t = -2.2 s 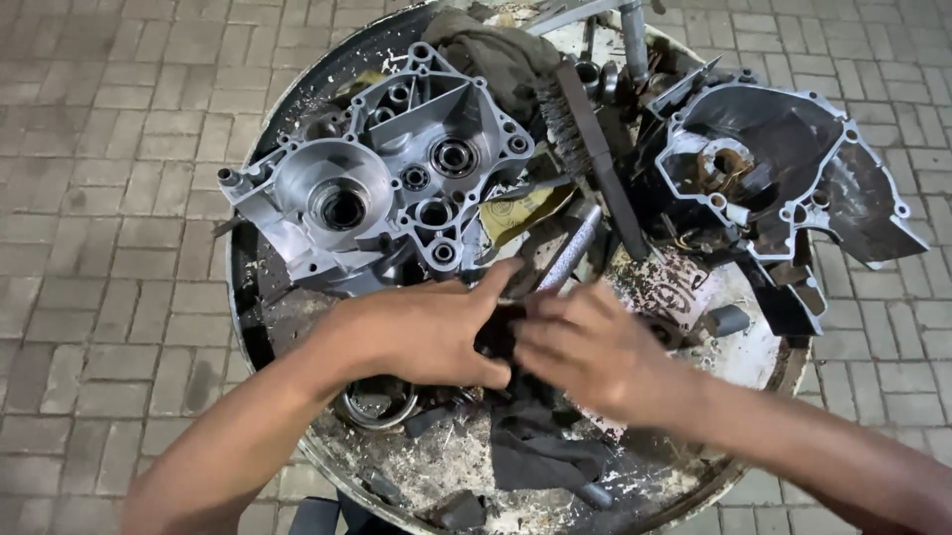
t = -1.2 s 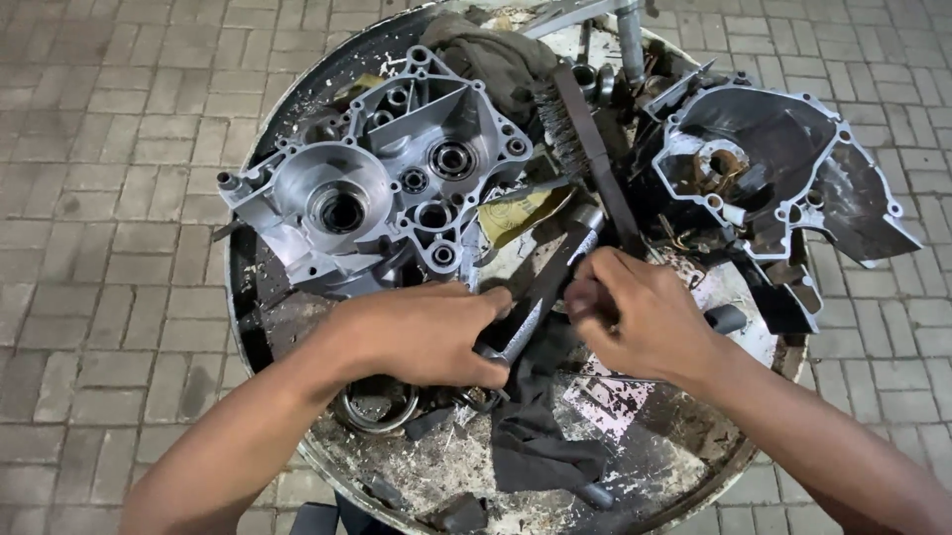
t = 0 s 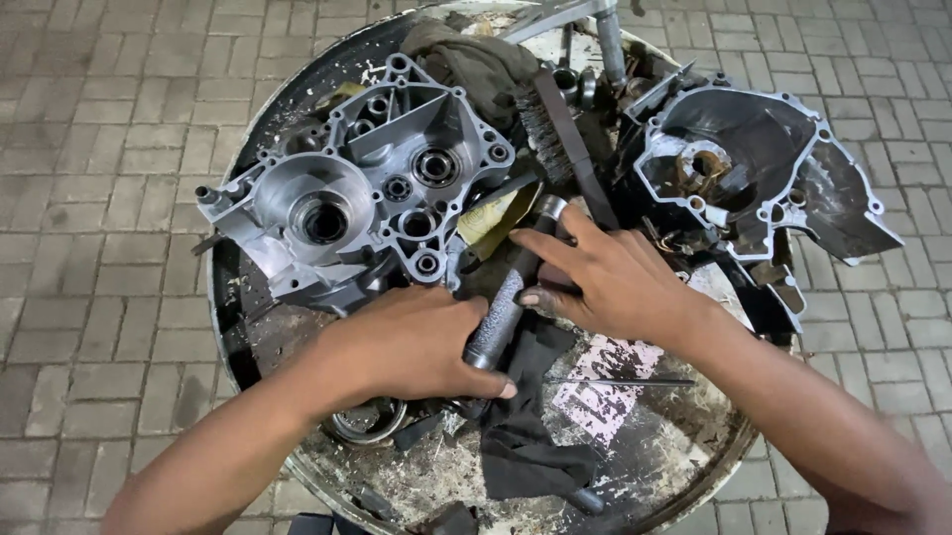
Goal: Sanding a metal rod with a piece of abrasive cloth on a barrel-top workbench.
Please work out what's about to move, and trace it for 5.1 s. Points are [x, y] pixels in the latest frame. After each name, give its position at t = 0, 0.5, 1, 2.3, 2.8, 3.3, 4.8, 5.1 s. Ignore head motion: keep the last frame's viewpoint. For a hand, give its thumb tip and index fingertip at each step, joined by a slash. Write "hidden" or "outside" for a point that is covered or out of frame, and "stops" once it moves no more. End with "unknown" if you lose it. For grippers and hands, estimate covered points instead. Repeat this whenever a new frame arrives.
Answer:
metal rod: [516, 282] [519, 281] [510, 290] [532, 251] [512, 286] [508, 296] [518, 274] [526, 260]
maroon abrasive cloth: [555, 273] [584, 243] [537, 236] [512, 281] [536, 250] [526, 265] [504, 307] [502, 299]
left hand: [502, 398]/[474, 331] [500, 378]/[473, 341] [492, 381]/[458, 369] [492, 390]/[454, 368] [492, 385]/[458, 355] [496, 371]/[465, 339] [490, 391]/[460, 346] [490, 395]/[455, 360]
right hand: [522, 302]/[515, 239] [582, 255]/[567, 237] [541, 249]/[530, 248] [548, 259]/[532, 247] [553, 282]/[530, 272] [534, 295]/[527, 275] [516, 350]/[497, 343] [511, 344]/[495, 332]

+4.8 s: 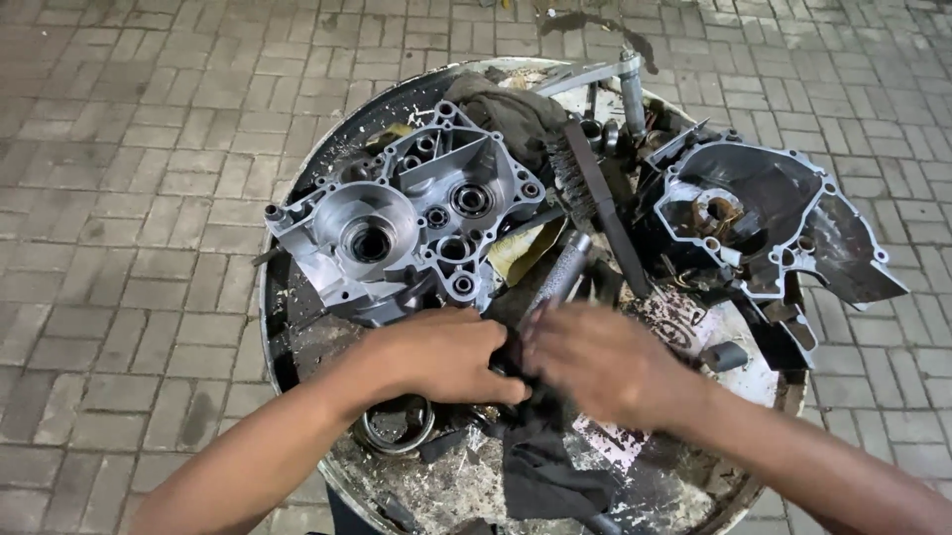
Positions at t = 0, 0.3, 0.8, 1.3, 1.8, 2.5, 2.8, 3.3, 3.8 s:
metal rod: [547, 297] [555, 285] [535, 320] [538, 320] [563, 276] [559, 280] [563, 278] [533, 326] [530, 321]
maroon abrasive cloth: [533, 327] [532, 320] [558, 286] [553, 288] [538, 314] [533, 316] [535, 311] [546, 297] [545, 289]
left hand: [520, 403]/[488, 363] [519, 407]/[483, 376] [523, 403]/[488, 371] [529, 402]/[482, 389] [523, 402]/[477, 393] [520, 404]/[483, 362] [519, 402]/[485, 374] [524, 406]/[487, 398] [524, 403]/[492, 367]
right hand: [543, 367]/[525, 361] [538, 361]/[523, 350] [563, 316]/[548, 310] [594, 301]/[559, 302] [555, 326]/[527, 330] [542, 363]/[529, 353] [544, 354]/[528, 340] [580, 323]/[545, 324] [565, 317]/[524, 313]

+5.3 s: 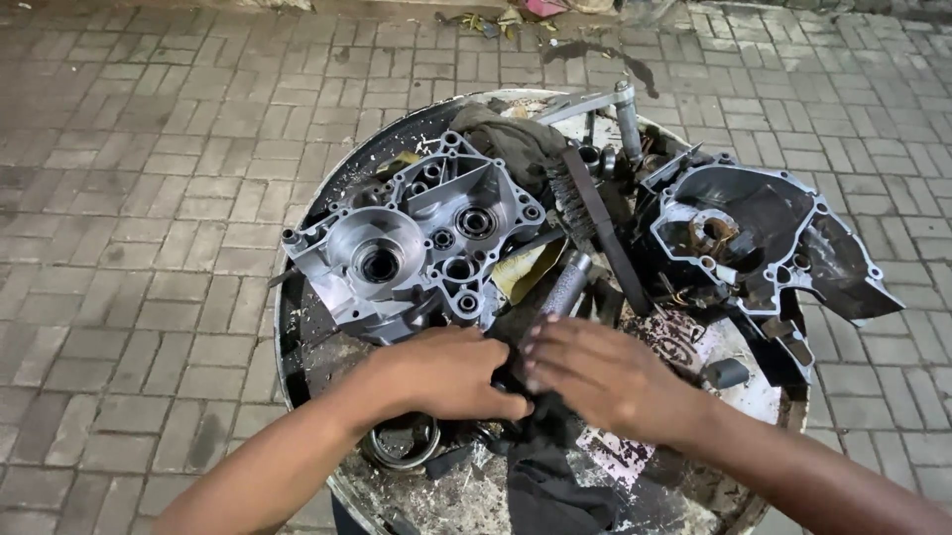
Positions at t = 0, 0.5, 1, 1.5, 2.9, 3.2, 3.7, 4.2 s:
metal rod: [558, 302] [542, 336] [538, 333] [537, 339] [540, 336] [541, 334] [558, 303] [541, 333]
maroon abrasive cloth: [533, 340] [559, 277] [554, 306] [553, 307] [562, 285] [567, 277] [533, 337] [562, 284]
left hand: [522, 416]/[489, 397] [526, 412]/[500, 381] [528, 418]/[494, 387] [524, 416]/[492, 409] [525, 416]/[496, 377] [524, 421]/[493, 376] [518, 417]/[492, 410] [533, 421]/[494, 403]
right hand: [538, 371]/[525, 371] [566, 308]/[550, 298] [555, 346]/[544, 335] [559, 319]/[543, 309] [547, 396]/[530, 390] [581, 296]/[572, 287] [538, 384]/[522, 381] [586, 292]/[552, 299]

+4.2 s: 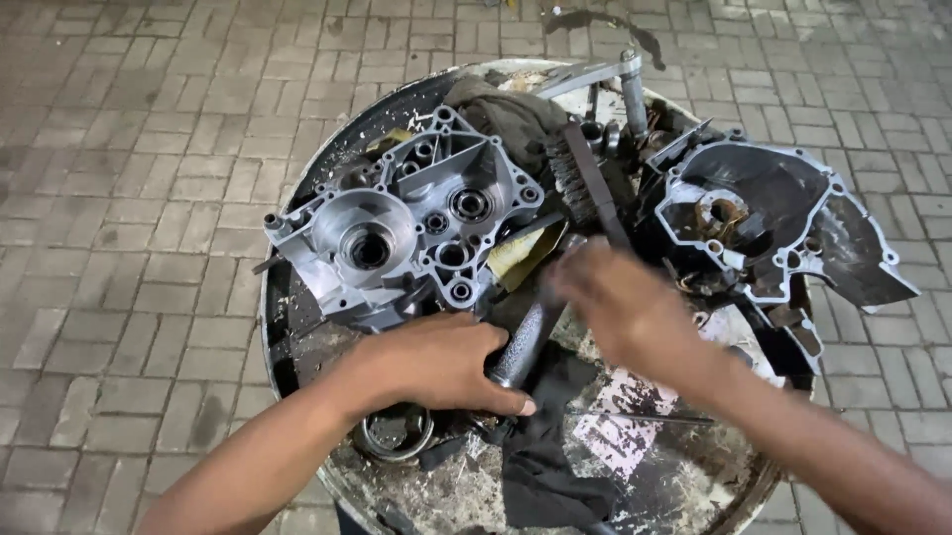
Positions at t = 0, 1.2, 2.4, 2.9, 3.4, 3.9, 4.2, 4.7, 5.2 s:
metal rod: [535, 324] [536, 318] [537, 334] [552, 307] [534, 337] [533, 339] [532, 340] [552, 305] [542, 323]
maroon abrasive cloth: [558, 272] [561, 252] [556, 284] [523, 339] [549, 290] [551, 294] [549, 298] [526, 349] [567, 262]
left hand: [526, 416]/[486, 396] [519, 426]/[503, 387] [529, 441]/[506, 359] [521, 434]/[498, 417] [525, 441]/[516, 360] [529, 438]/[498, 381] [523, 440]/[494, 377] [511, 434]/[496, 382] [528, 438]/[493, 387]
right hand: [584, 281]/[548, 288] [594, 269]/[550, 259] [591, 310]/[555, 313] [532, 409]/[510, 398] [579, 335]/[548, 326] [541, 323]/[536, 330] [529, 357]/[525, 339] [523, 402]/[515, 398] [589, 276]/[554, 271]

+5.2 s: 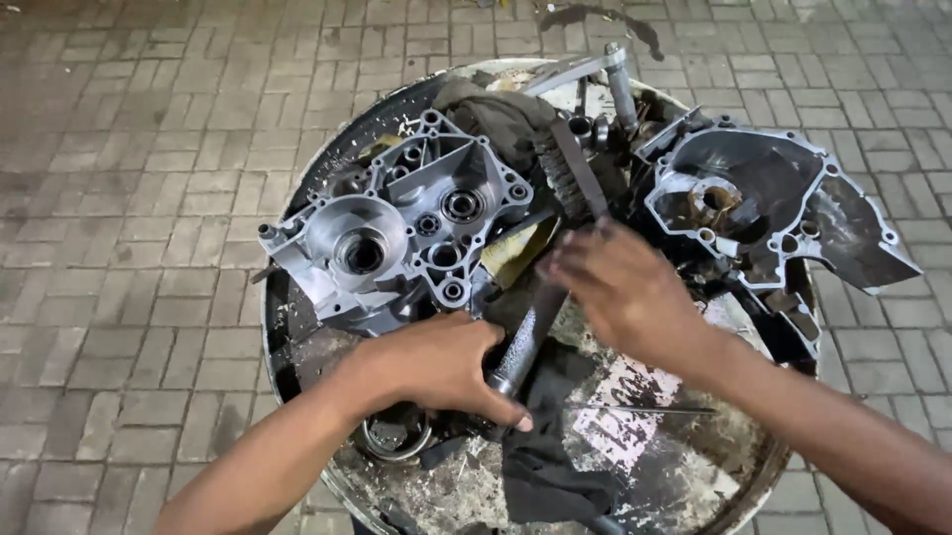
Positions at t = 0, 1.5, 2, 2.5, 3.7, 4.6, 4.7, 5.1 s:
metal rod: [535, 322] [534, 328] [537, 325] [538, 316] [537, 313] [557, 284] [561, 276] [539, 299]
maroon abrasive cloth: [555, 262] [554, 265] [582, 257] [559, 399] [560, 408] [619, 321] hidden hidden
black rag: [549, 459] [549, 459] [549, 459] [549, 459] [549, 459] [554, 344] [553, 342] [526, 401]
left hand: [523, 436]/[491, 388] [505, 436]/[482, 377] [512, 423]/[483, 370] [508, 420]/[490, 366] [512, 422]/[495, 403] [506, 421]/[488, 366] [505, 420]/[484, 367] [509, 420]/[485, 403]
right hand: [578, 274]/[542, 270] [571, 284]/[546, 270] [611, 284]/[595, 273] [563, 390]/[560, 388] [551, 443]/[516, 357] [578, 327]/[585, 316] [572, 315]/[558, 306] [545, 423]/[500, 369]

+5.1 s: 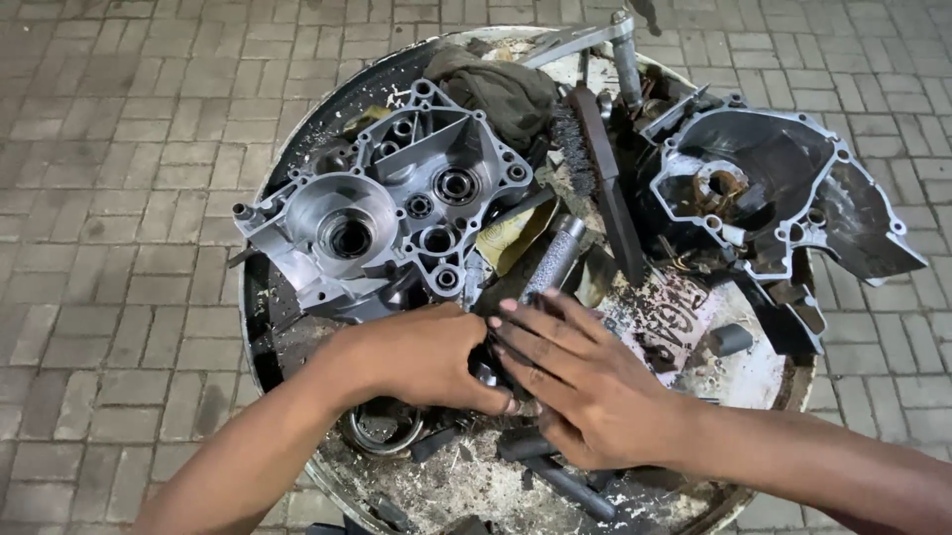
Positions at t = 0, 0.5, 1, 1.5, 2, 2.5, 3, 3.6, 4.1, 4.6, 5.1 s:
metal rod: [540, 282] [524, 315] [511, 334] [521, 319] [518, 330] [534, 302] [537, 302] [532, 304] [552, 266] [521, 320] [544, 277]
maroon abrasive cloth: hidden hidden hidden hidden hidden [617, 278] [631, 348] [616, 367] [531, 317] [551, 270] [522, 312]
black rag: [528, 395] [554, 356] [542, 364] [550, 361] [551, 361] [548, 406] stops
left hand: [507, 411]/[481, 392] [497, 417]/[489, 391] [506, 418]/[501, 371] [494, 418]/[487, 392] [494, 419]/[485, 384] [495, 412]/[474, 356] [494, 415]/[479, 343] [499, 427]/[490, 382] [497, 424]/[473, 366] [488, 417]/[474, 346] [495, 430]/[481, 338]
right hand: [543, 412]/[497, 357] [556, 303]/[554, 243] [555, 366]/[520, 299] [555, 333]/[538, 271] [554, 355]/[528, 293] [580, 288]/[622, 251] [606, 340]/[597, 317] [603, 399]/[549, 356] [545, 362]/[541, 360] [559, 307]/[540, 293] [584, 352]/[530, 306]

